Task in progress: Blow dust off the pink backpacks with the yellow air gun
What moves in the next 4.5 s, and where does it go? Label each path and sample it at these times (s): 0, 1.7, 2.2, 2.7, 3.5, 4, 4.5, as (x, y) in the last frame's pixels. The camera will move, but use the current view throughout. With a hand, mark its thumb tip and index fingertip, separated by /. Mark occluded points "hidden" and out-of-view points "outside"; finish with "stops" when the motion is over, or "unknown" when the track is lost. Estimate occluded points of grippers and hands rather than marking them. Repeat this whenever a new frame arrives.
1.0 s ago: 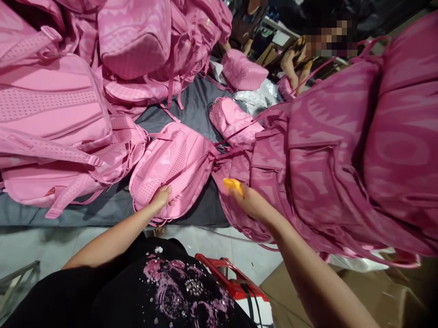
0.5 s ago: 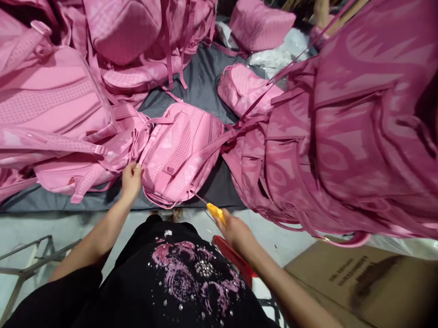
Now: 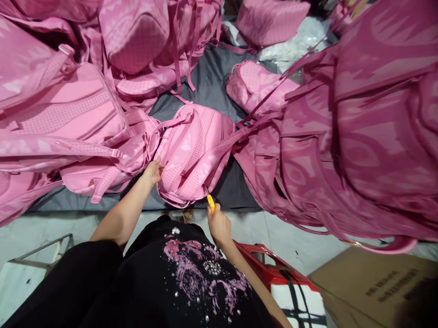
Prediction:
yellow air gun: (211, 203) hidden (239, 238) (224, 215) (215, 196) (211, 186) (205, 208)
pink backpack: (194, 153) (198, 148) (214, 134) (198, 157) (210, 154) (188, 152) (188, 155)
left hand: (164, 158)/(170, 163) (190, 187)/(203, 176) (193, 160)/(192, 150) (178, 205)/(187, 186) (222, 168)/(218, 172) (200, 125)/(190, 130) (202, 127)/(193, 135)

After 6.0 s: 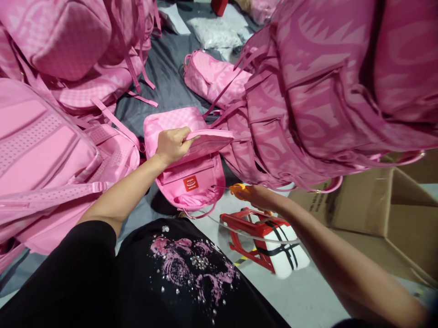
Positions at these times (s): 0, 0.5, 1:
yellow air gun: (239, 190) (249, 208) (234, 193)
pink backpack: (185, 157) (191, 164) (200, 156)
left hand: (197, 135)/(185, 142) (183, 192)/(176, 168) (178, 173)/(167, 160)
right hand: (235, 196)/(243, 200) (241, 205)/(240, 211) (224, 199)/(224, 192)

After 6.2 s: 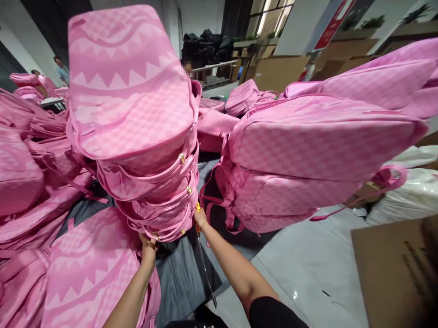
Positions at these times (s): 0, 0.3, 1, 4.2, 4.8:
yellow air gun: (198, 212) (206, 218) outside (154, 308) (316, 270)
pink backpack: (99, 273) (99, 273) (73, 308) (77, 314) (98, 281)
tall stack of pink backpacks: (144, 146) (148, 150) (146, 160) stops
right hand: (191, 208)/(192, 209) (200, 210)/(200, 211) outside/(159, 320) (139, 320)/(152, 295) (308, 258)/(307, 259)

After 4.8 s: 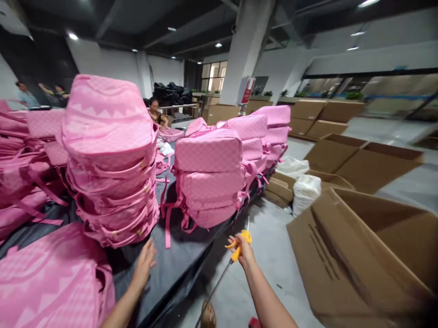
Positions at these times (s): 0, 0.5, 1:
yellow air gun: (242, 241) (224, 199) (214, 176)
stack of three pink backpacks: (209, 179) (216, 167) (190, 147)
left hand: (153, 245)/(152, 239) (189, 199)/(194, 201) (176, 175)/(178, 175)

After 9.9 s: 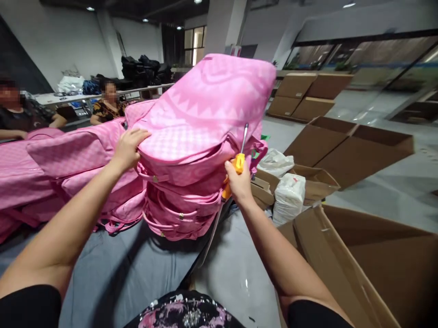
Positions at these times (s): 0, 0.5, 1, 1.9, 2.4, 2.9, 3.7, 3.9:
yellow air gun: (237, 166) (282, 201) (183, 286) outside outside outside outside outside
tall stack of pink backpacks: (195, 155) (199, 145) outside stops
left hand: (145, 139)/(149, 128) (139, 158)/(138, 130) (122, 224)/(123, 205) outside unknown
right hand: (224, 155)/(230, 157) (291, 188)/(274, 183) unknown

